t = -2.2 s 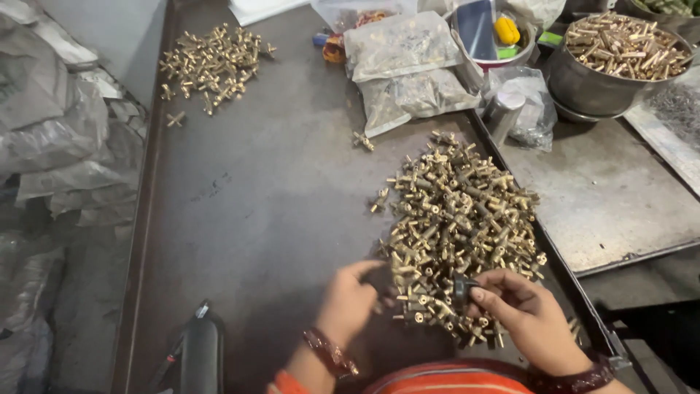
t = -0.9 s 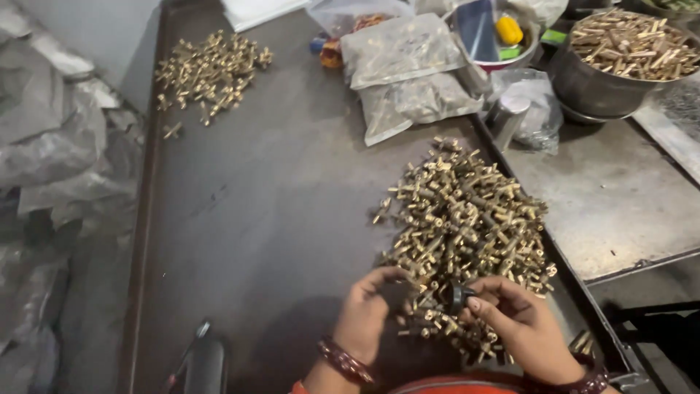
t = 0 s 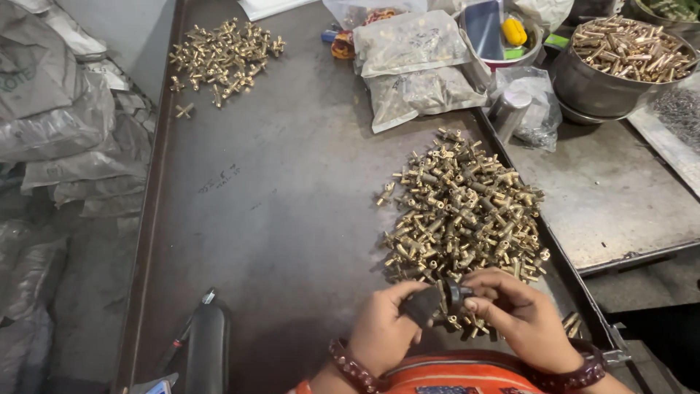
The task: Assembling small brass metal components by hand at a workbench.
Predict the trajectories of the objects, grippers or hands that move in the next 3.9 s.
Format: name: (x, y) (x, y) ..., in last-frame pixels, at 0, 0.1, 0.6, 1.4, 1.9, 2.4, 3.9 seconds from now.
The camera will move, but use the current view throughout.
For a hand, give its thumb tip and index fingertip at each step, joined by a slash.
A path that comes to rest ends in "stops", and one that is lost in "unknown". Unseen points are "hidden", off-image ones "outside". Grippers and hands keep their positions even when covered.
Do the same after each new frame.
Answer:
black ring gauge: (455, 295) (455, 296) (458, 296) (468, 287) (479, 283) (459, 283) (449, 307)
brass cross fitting: (440, 298) (440, 299) (442, 298) (275, 101) hidden hidden hidden
brass cross fitting: (385, 195) (385, 195) (385, 195) (385, 195) (378, 201) (426, 289) (431, 305)
left hand: (431, 300)/(440, 297) (431, 297)/(434, 305) (424, 311)/(441, 292) (288, 151)/(282, 131) (359, 206)/(378, 194) (413, 305)/(419, 285) (418, 302)/(428, 306)
right hand: (473, 306)/(468, 290) (473, 305)/(468, 288) (477, 305)/(471, 294) (486, 288)/(479, 281) (495, 288)/(489, 280) (478, 290)/(471, 276) (473, 322)/(468, 307)

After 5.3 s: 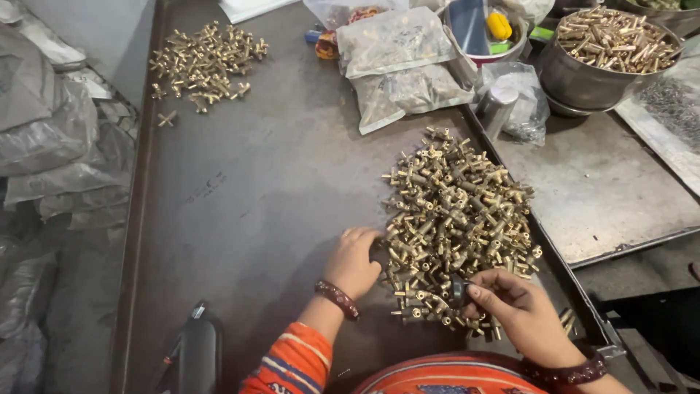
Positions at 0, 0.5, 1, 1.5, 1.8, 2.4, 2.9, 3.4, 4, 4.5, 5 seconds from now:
black ring gauge: (459, 291) (458, 293) (461, 295) (459, 294) (461, 297) (457, 293) (452, 304) (451, 290) (462, 287) (466, 281) (449, 293)
brass cross fitting: (382, 241) (368, 266) (439, 295) (444, 299) (446, 300) (444, 298) (436, 304) (434, 289) (308, 138) (245, 94) (245, 94)
brass cross fitting: hidden hidden hidden hidden hidden hidden hidden hidden (389, 233) (388, 226) (398, 265)
left hand: (371, 259)/(379, 234) (362, 263)/(356, 254) (420, 277)/(420, 274) (419, 304)/(438, 279) (426, 305)/(441, 298) (424, 307)/(440, 283) (415, 307)/(432, 297) (415, 292)/(431, 280) (327, 212)/(325, 181) (379, 230)/(383, 221) (383, 260)/(388, 252)
right hand: (476, 291)/(469, 287) (476, 294)/(469, 288) (481, 299)/(472, 284) (477, 305)/(473, 287) (479, 309)/(476, 288) (476, 302)/(472, 290) (468, 299)/(462, 299) (474, 291)/(462, 283) (476, 285)/(466, 282) (483, 282)/(473, 278) (471, 293)/(460, 283)

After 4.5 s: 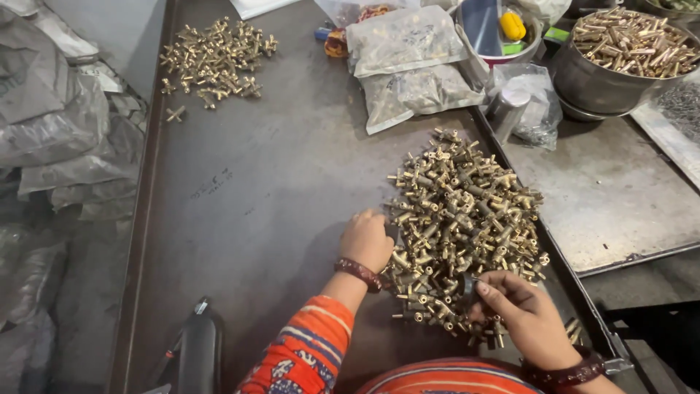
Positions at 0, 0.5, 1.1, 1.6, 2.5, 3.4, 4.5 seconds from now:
black ring gauge: (469, 289) (451, 301) (457, 301) (454, 313) (452, 311) (447, 314) (455, 300)
brass cross fitting: (390, 231) (400, 272) (437, 310) (434, 328) (438, 318) (427, 310) (391, 293)
left hand: (382, 235)/(386, 225) (385, 266)/(390, 259) (410, 314)/(431, 290) (418, 313)/(426, 322) (421, 321)/(433, 305) (410, 296)/(422, 308) (372, 295)/(389, 275)
right hand: (486, 290)/(476, 285) (474, 301)/(463, 291) (476, 306)/(466, 298) (475, 320)/(468, 304) (472, 322)/(466, 301) (469, 331)/(466, 316) (477, 303)/(472, 293)

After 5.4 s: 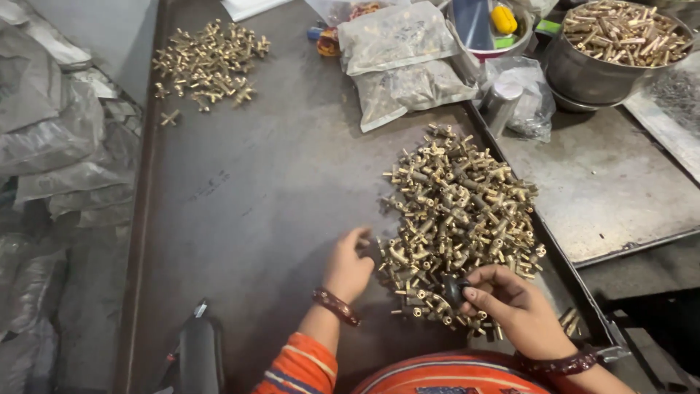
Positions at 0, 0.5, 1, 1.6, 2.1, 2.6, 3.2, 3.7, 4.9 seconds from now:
black ring gauge: (454, 290) (470, 287) (463, 290) (459, 297) (461, 296) (460, 295) (460, 292) (460, 292) (455, 298)
brass cross fitting: (381, 243) (384, 243) (419, 282) (440, 301) (435, 300) (436, 303) (433, 299) stops
left hand: (362, 258)/(369, 232) (374, 265)/(381, 241) (409, 299)/(413, 275) (441, 318)/(446, 305) (428, 308)/(433, 296) (433, 314)/(436, 296) (432, 310)/(435, 294) (427, 305)/(428, 290) (425, 314)/(430, 294)
right hand: (477, 293)/(471, 280) (494, 287)/(488, 283) (484, 292)/(478, 283) (481, 299)/(474, 289) (482, 296)/(474, 286) (482, 296)/(474, 285) (482, 294)/(473, 287) (481, 294)/(474, 288) (474, 301)/(469, 293)

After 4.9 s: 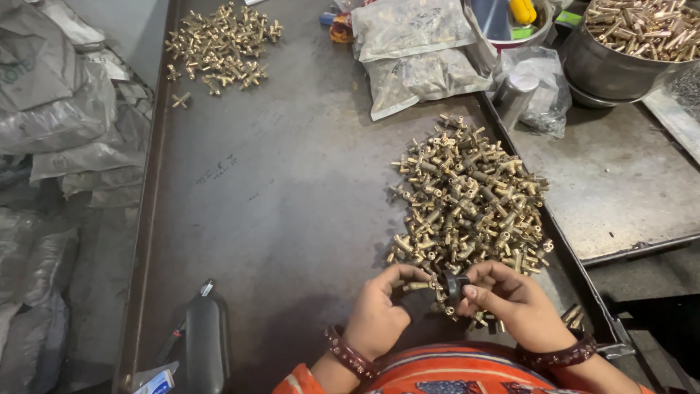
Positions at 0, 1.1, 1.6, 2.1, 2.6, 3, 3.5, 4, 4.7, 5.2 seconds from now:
brass cross fitting: (429, 286) (435, 282) (432, 284) (436, 285) (413, 289) (270, 110) hidden hidden hidden hidden
brass cross fitting: hidden hidden hidden hidden (398, 246) (398, 246) (400, 244) (439, 276) (441, 282) (442, 288)
left hand: (423, 299)/(429, 281) (427, 291)/(435, 285) (419, 284)/(430, 293) (419, 294)/(438, 278) (398, 282)/(409, 286) (345, 224)/(356, 201) (393, 253)/(396, 248) (410, 286)/(425, 263) (419, 292)/(434, 276) (424, 291)/(438, 282)
right hand: (473, 291)/(468, 283) (472, 293)/(467, 278) (472, 301)/(472, 285) (470, 295)/(471, 281) (482, 275)/(474, 272) (478, 281)/(472, 277) (482, 280)/(477, 274) (484, 281)/(476, 274) (486, 282)/(476, 275) (475, 296)/(471, 277)

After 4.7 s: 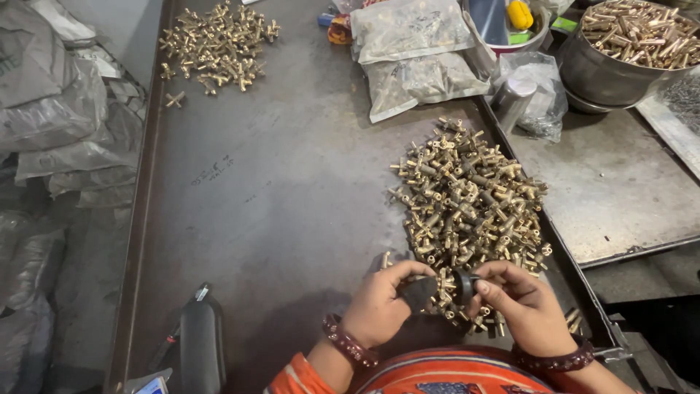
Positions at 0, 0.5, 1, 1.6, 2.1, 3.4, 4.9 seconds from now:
brass cross fitting: (442, 286) (442, 291) (438, 291) (439, 293) (381, 252) (222, 112) (222, 112)
brass cross fitting: (386, 262) (386, 262) (386, 262) (386, 262) (386, 262) (399, 268) (395, 264)
left hand: (419, 295)/(434, 279) (423, 294)/(437, 285) (426, 290)/(435, 286) (438, 301)/(435, 285) (362, 245)/(369, 239) (381, 290)/(399, 270) (395, 290)/(398, 273)
right hand: (485, 285)/(475, 277) (474, 299)/(470, 280) (467, 307)/(469, 291) (479, 284)/(465, 281) (479, 279)/(472, 279) (481, 278)/(475, 277) (487, 276)/(478, 273)

